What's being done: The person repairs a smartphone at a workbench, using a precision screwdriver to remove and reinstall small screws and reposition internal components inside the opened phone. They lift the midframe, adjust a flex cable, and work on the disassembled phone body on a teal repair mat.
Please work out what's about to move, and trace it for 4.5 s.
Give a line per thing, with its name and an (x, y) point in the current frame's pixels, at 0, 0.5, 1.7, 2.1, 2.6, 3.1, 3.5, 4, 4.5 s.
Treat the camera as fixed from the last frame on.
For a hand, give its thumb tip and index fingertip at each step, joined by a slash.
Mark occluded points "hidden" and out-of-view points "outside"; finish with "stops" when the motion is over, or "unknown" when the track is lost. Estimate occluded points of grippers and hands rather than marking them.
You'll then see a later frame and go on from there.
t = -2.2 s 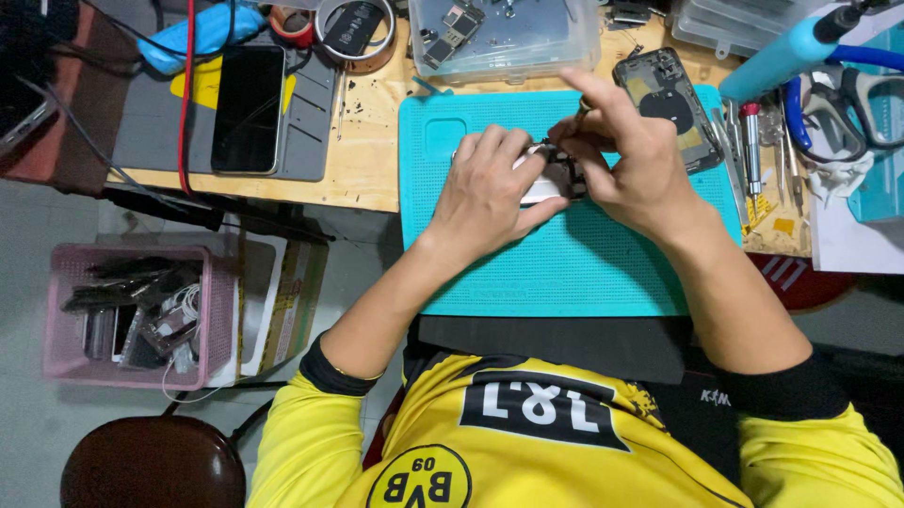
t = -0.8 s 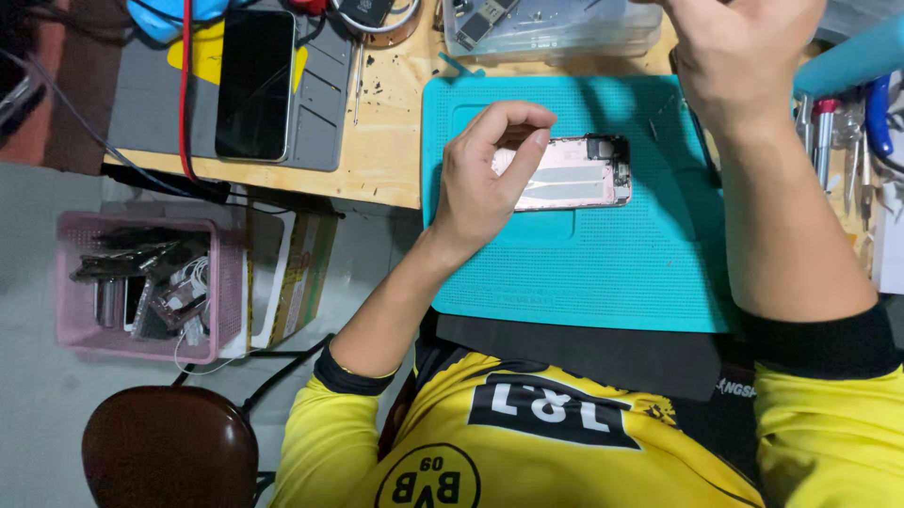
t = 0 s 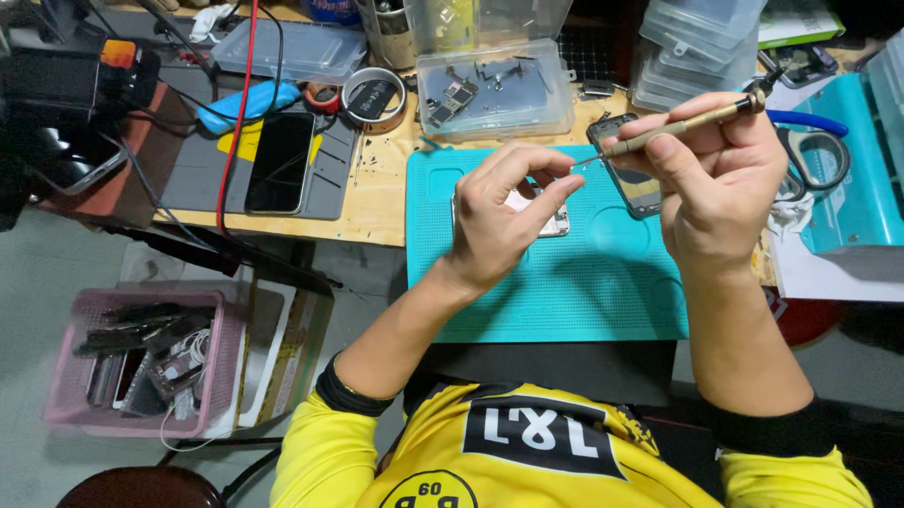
gold precision screwdriver: (671, 130) (663, 148) (658, 158) (654, 166) (669, 169) (656, 184) (636, 186) (617, 183) (636, 170)
left hand: (576, 182)/(568, 164) (567, 184)/(561, 178) (571, 206)/(542, 159) (549, 243)/(537, 173) (547, 247)/(545, 172) (549, 245)/(552, 174) (549, 244)/(554, 188) (549, 247)/(557, 195) (549, 247)/(551, 190)
right hand: (659, 135)/(682, 118) (648, 156)/(668, 142) (640, 164)/(664, 143) (636, 170)/(690, 122) (654, 172)/(718, 130) (639, 187)/(693, 147) (619, 194)/(663, 152) (603, 191)/(637, 149) (623, 176)/(673, 128)

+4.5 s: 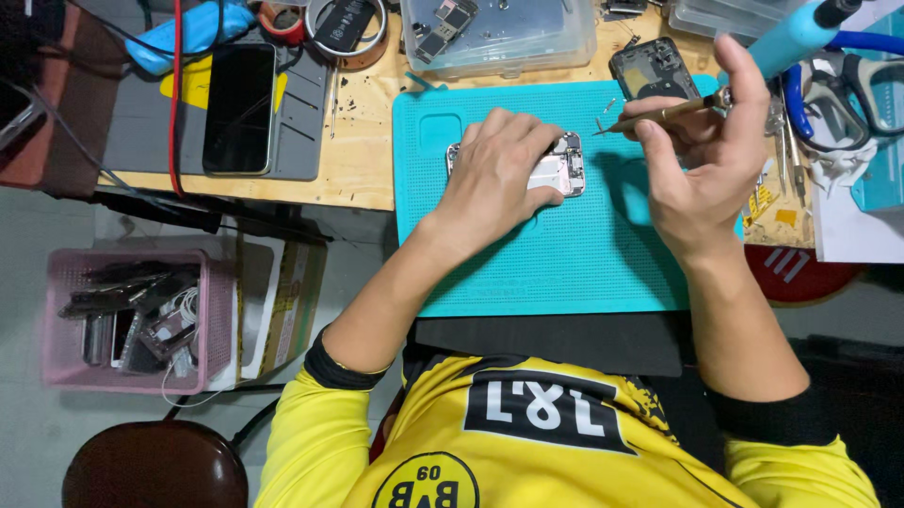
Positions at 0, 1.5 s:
gold precision screwdriver: (664, 113) (605, 111)
right hand: (647, 119)/(716, 59) (588, 124)/(602, 60)

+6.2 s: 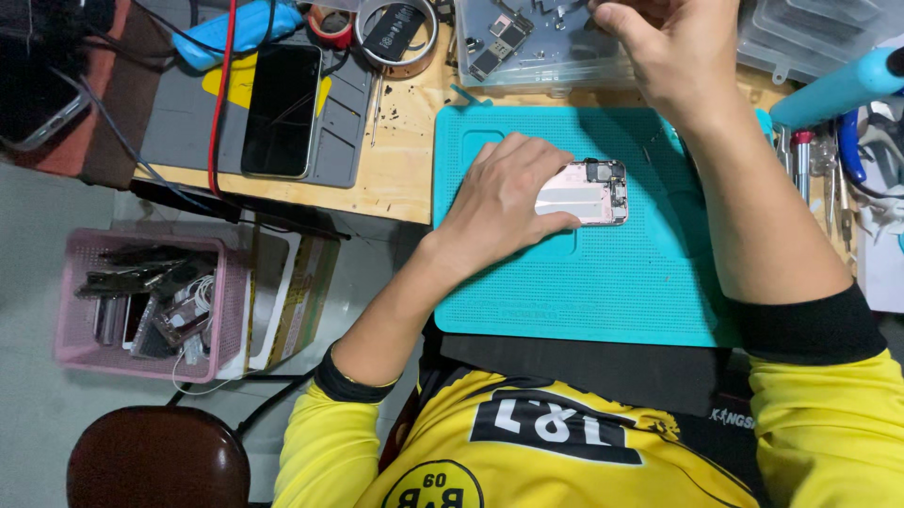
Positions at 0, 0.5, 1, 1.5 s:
gold precision screwdriver: hidden (752, 72) (786, 151) (791, 178)
left hand: (570, 227)/(569, 162) (615, 175)/(603, 144) (659, 196)/(657, 186) (646, 197)/(642, 189)
right hand: (597, 4)/outside (722, 86)/(755, 60) (757, 160)/(792, 138) (750, 182)/(801, 159)

